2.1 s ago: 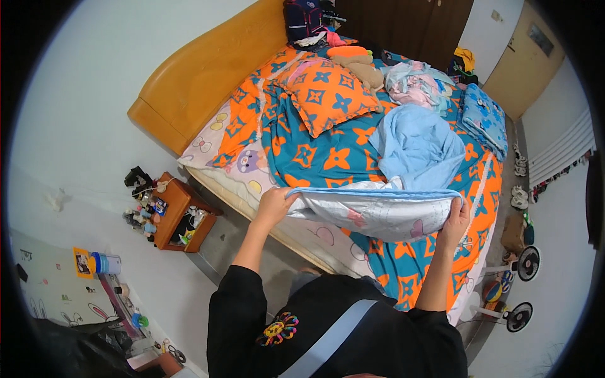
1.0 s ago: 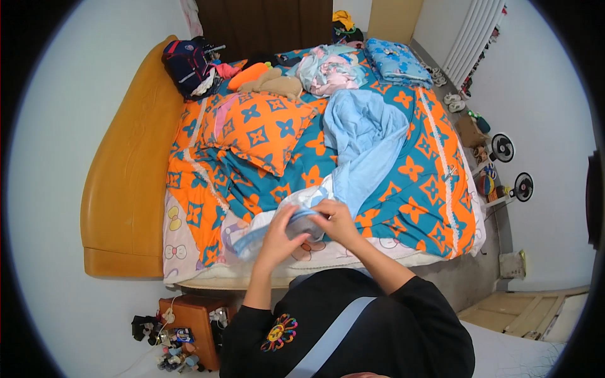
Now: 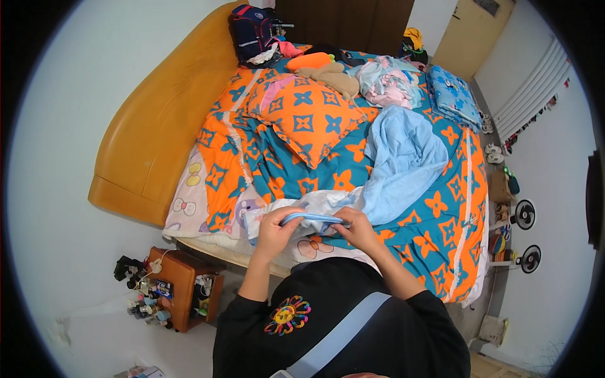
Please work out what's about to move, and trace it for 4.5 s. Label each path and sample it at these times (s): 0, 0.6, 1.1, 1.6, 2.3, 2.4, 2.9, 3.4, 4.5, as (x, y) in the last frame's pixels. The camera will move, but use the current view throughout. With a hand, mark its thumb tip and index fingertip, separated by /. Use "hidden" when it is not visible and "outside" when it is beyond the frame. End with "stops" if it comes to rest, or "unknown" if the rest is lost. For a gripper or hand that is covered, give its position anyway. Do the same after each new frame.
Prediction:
left hand: (301, 217)/(300, 211) (264, 213)/(265, 206) (327, 235)/(332, 229) (318, 230)/(316, 221) (306, 229)/(316, 223) (314, 231)/(320, 224) (328, 234)/(328, 231) (328, 235)/(328, 231) (327, 239)/(327, 234)
right hand: (335, 225)/(334, 218) (352, 231)/(352, 225) (349, 237)/(349, 231) (356, 232)/(362, 231) (352, 233)/(353, 231) (352, 233)/(354, 229) (354, 234)/(353, 229) (347, 236)/(348, 229) (347, 232)/(348, 227)

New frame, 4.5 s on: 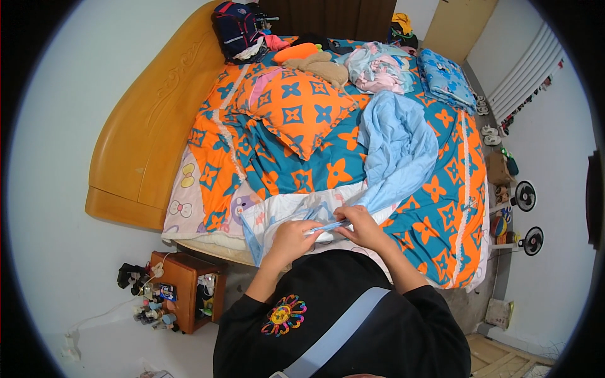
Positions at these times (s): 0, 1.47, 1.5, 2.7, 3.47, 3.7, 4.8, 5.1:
light blue and white quilt: (382, 178) (374, 177) (375, 178) (374, 180) (363, 181) stops
right hand: (342, 223)/(342, 219) (343, 227)/(343, 225) (345, 226)/(344, 224) (355, 227)/(357, 226) (345, 233)/(348, 217) (343, 231)/(344, 223) (338, 228)/(332, 223) (341, 231)/(339, 225)

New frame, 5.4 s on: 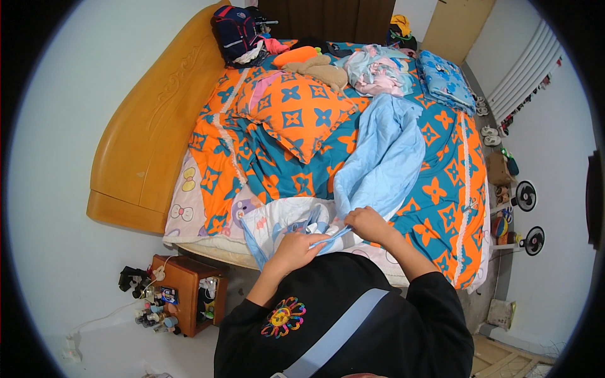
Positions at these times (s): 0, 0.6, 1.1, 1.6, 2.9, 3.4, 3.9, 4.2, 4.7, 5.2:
light blue and white quilt: (367, 181) (369, 182) (380, 183) (369, 184) (372, 187) (371, 187) (369, 184) (376, 185) (370, 180) (372, 179)
left hand: (324, 245)/(328, 238) (317, 235)/(320, 228) (313, 230)/(313, 224) (293, 218)/(292, 214) (330, 239)/(329, 228) (334, 242)/(331, 239) (327, 245)/(325, 242) (319, 237)/(319, 233) (309, 231)/(308, 227) (314, 233)/(313, 229)
right hand: (351, 229)/(351, 226) (357, 220)/(359, 212) (350, 229)/(362, 230) (343, 233)/(347, 233) (343, 233)/(343, 228) (338, 243)/(339, 239) (365, 224)/(365, 222) (368, 229)/(370, 228) (361, 211)/(359, 206) (367, 212)/(370, 209)

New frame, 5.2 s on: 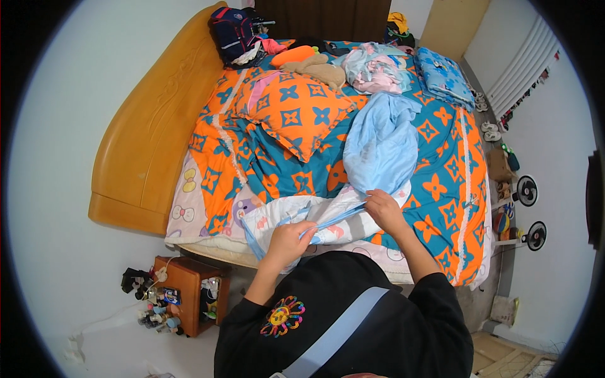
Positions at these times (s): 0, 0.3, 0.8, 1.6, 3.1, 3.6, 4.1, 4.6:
light blue and white quilt: (371, 176) (383, 179) (365, 186) (363, 188) (380, 191) (362, 192) stops
left hand: (313, 230)/(312, 226) (312, 228)/(311, 225) (291, 217)/(290, 215) (287, 228)/(288, 222) (311, 222)/(310, 217) (297, 218)/(295, 215) (306, 231)/(312, 225) (313, 236)/(317, 231)
right hand: (367, 209)/(369, 206) (374, 225)/(377, 223) (361, 234)/(365, 239) (361, 222)/(360, 218) (369, 241)/(382, 246) (370, 237)/(373, 225) (356, 238)/(353, 221) (363, 233)/(367, 227)

